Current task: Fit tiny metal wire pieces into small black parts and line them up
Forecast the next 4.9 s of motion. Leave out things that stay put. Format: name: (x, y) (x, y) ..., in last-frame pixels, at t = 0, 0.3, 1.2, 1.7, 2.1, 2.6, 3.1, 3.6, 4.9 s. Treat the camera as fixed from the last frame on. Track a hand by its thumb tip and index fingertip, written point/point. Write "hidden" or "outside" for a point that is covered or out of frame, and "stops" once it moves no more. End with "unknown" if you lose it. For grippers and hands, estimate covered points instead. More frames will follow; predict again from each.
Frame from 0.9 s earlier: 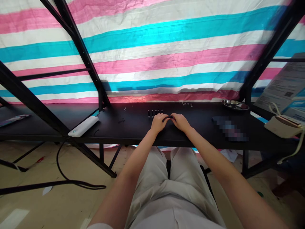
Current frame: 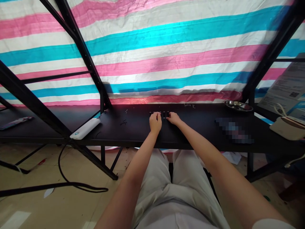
small black cylindrical part: (168, 114) (168, 115) (168, 115) (168, 115) (168, 115) (168, 115) (168, 115) (171, 120) (172, 118)
left hand: (158, 114)/(161, 115) (164, 115)/(165, 116) (175, 128)/(178, 124) (175, 128)/(179, 124) (175, 128)/(179, 125) (162, 115)/(165, 117) (163, 116)/(165, 119) (170, 120)/(168, 115) (165, 116)/(164, 116)
right hand: (167, 118)/(168, 117) (171, 121)/(173, 118) (183, 126)/(184, 121) unknown

